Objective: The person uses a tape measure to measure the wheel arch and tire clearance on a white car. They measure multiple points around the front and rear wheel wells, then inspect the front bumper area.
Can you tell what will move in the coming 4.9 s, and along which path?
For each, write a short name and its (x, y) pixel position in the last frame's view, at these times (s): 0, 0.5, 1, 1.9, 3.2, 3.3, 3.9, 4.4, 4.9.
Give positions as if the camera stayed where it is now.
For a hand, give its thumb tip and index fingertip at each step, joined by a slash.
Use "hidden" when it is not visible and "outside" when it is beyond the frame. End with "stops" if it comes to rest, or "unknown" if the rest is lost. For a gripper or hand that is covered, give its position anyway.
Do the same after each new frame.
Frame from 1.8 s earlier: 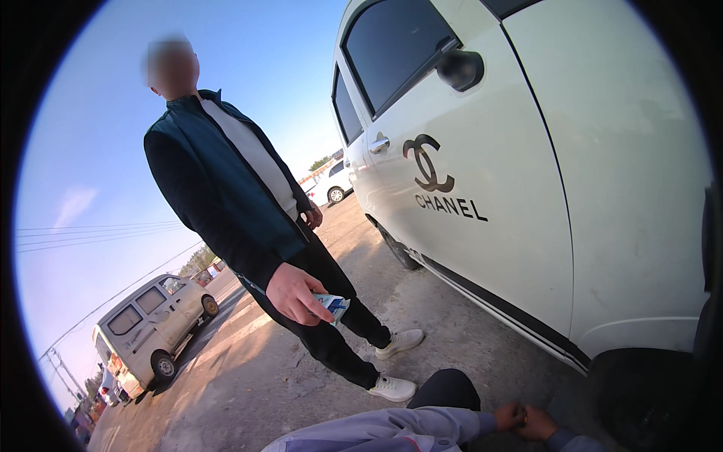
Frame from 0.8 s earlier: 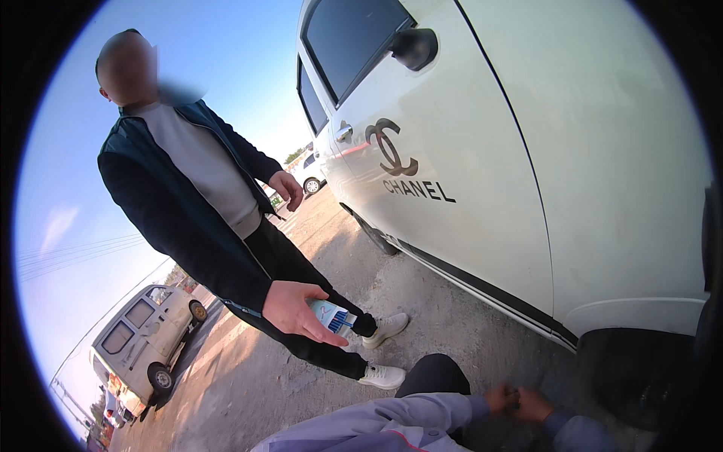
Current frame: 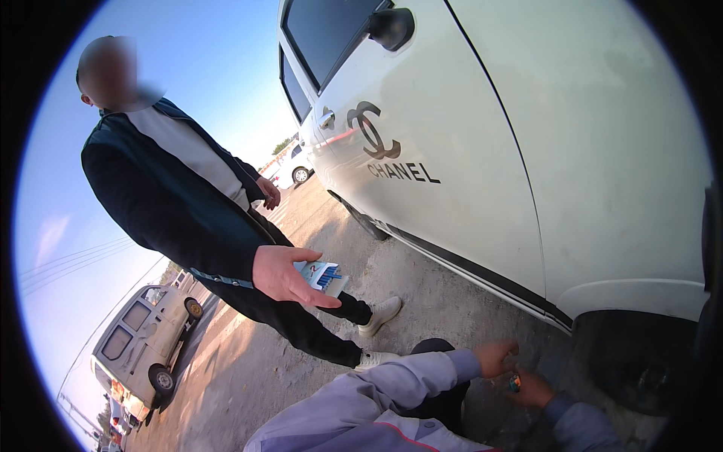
left hand: (513, 367)/(512, 355) (512, 296)/(520, 271) unknown
right hand: (506, 396)/(514, 372) (504, 397)/(516, 374) (501, 395)/(510, 381) (515, 399)/(527, 380) (508, 393)/(518, 379) (508, 395)/(518, 380) (511, 400)/(522, 382) (507, 399)/(517, 385) (508, 395)/(530, 376)

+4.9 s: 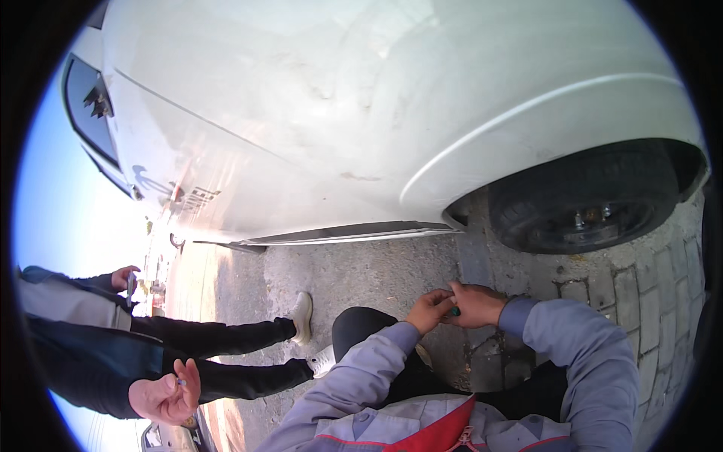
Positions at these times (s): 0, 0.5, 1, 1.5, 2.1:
orange and black tape measure: (454, 310) (426, 309) hidden hidden (425, 302)
white cigarette with blue filter: (180, 382) (180, 382) (180, 382) (232, 355) (389, 272)
left hand: (453, 299)/(456, 299) (438, 300)/(440, 300) (286, 334)/(297, 332) (189, 323)/(204, 325) (416, 279)/(425, 273)
right hand: (444, 322)/(454, 291) (411, 330)/(410, 294) (266, 409)/(237, 371) (239, 362)/(229, 358) (410, 309)/(404, 297)

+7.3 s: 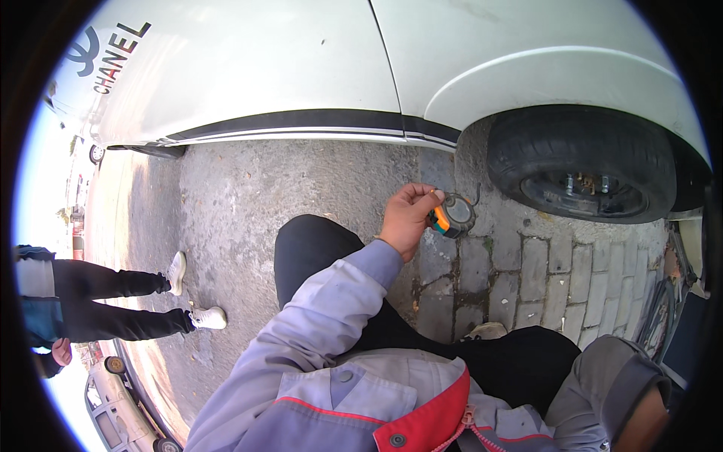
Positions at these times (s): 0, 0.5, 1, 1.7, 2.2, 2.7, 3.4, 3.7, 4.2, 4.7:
orange and black tape measure: (452, 215) (452, 214) (453, 210) (480, 210) (556, 209) (566, 205) (559, 200) (565, 202) (568, 200) (573, 205)
left hand: (439, 193)/(436, 191) (438, 191)/(436, 190) (436, 187)/(436, 186) (465, 205)/(461, 193) (449, 165)/(445, 163) (452, 153)/(455, 155) (440, 147)/(445, 151) (446, 149)/(449, 152) (449, 148)/(451, 150) (438, 144)/(443, 148)

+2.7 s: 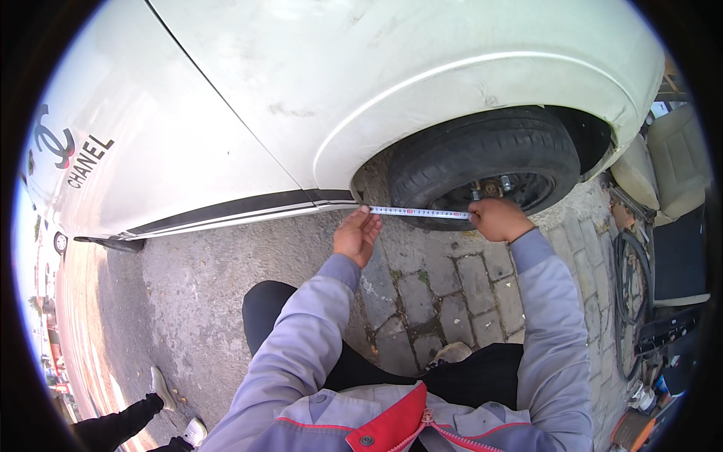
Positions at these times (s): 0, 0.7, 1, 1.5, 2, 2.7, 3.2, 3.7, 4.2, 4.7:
orange and black tape measure: (476, 216) (468, 215) (473, 213) (474, 211) (482, 213) (593, 195) (588, 188) (589, 183) (589, 184) (591, 196)
left hand: (362, 208)/(365, 208) (351, 205)/(357, 207) (356, 205)/(360, 207) (356, 204)/(359, 205) (348, 204)/(353, 206) (338, 201)/(346, 203) (331, 197)/(342, 200) stops
right hand: (473, 217)/(474, 217) (467, 214)/(470, 215) (470, 215)/(472, 215) (471, 212)/(474, 212) (480, 216)/(482, 212) (583, 197)/(581, 192) (584, 191)/(581, 188) (584, 189)/(582, 185) (585, 188)/(584, 186) (583, 200)/(584, 198)

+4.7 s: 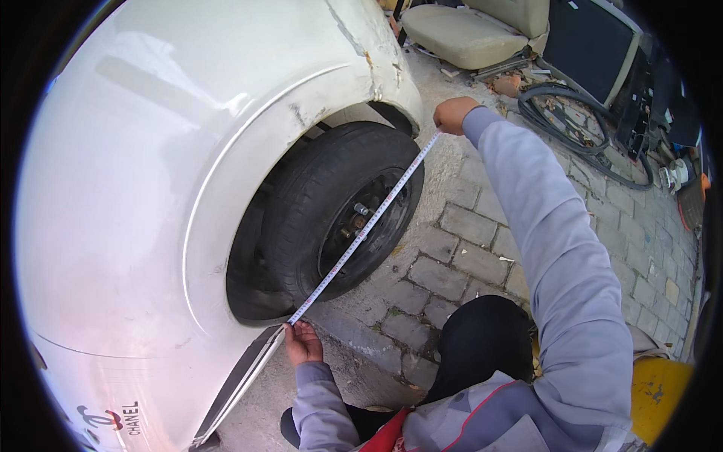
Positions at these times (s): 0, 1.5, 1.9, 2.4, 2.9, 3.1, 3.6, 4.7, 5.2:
orange and black tape measure: (443, 125) (361, 347) (420, 365) (411, 373) (362, 437) outside outside hidden (233, 353)
left hand: (282, 326)/(288, 322) (368, 337)/(376, 329) (421, 372)/(421, 352) (416, 381)/(413, 371) (370, 437)/(368, 436) outside outside (260, 443)/(269, 447) (234, 358)/(251, 364)
right hand: (445, 132)/(446, 128) (361, 374)/(336, 347) (338, 361)/(331, 335) (373, 354)/(375, 333) (412, 392)/(419, 383) (439, 423)/(442, 416) (460, 449)/(501, 422) (518, 220)/(539, 225) (578, 207)/(585, 215)

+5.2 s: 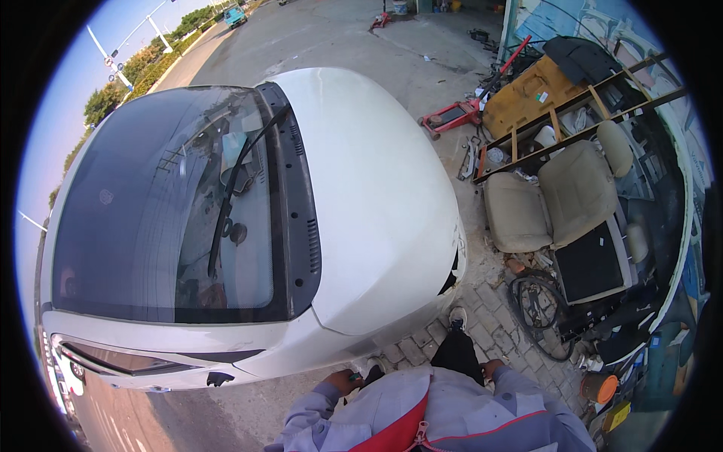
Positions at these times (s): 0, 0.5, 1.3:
orange and black tape measure: (354, 377) (428, 316) (452, 302)
left hand: (364, 383)/(353, 379) (428, 311)/(439, 311) (463, 346)/(452, 336)
right hand: (478, 370)/(481, 372) (504, 225)/(504, 224) (469, 310)/(428, 296)

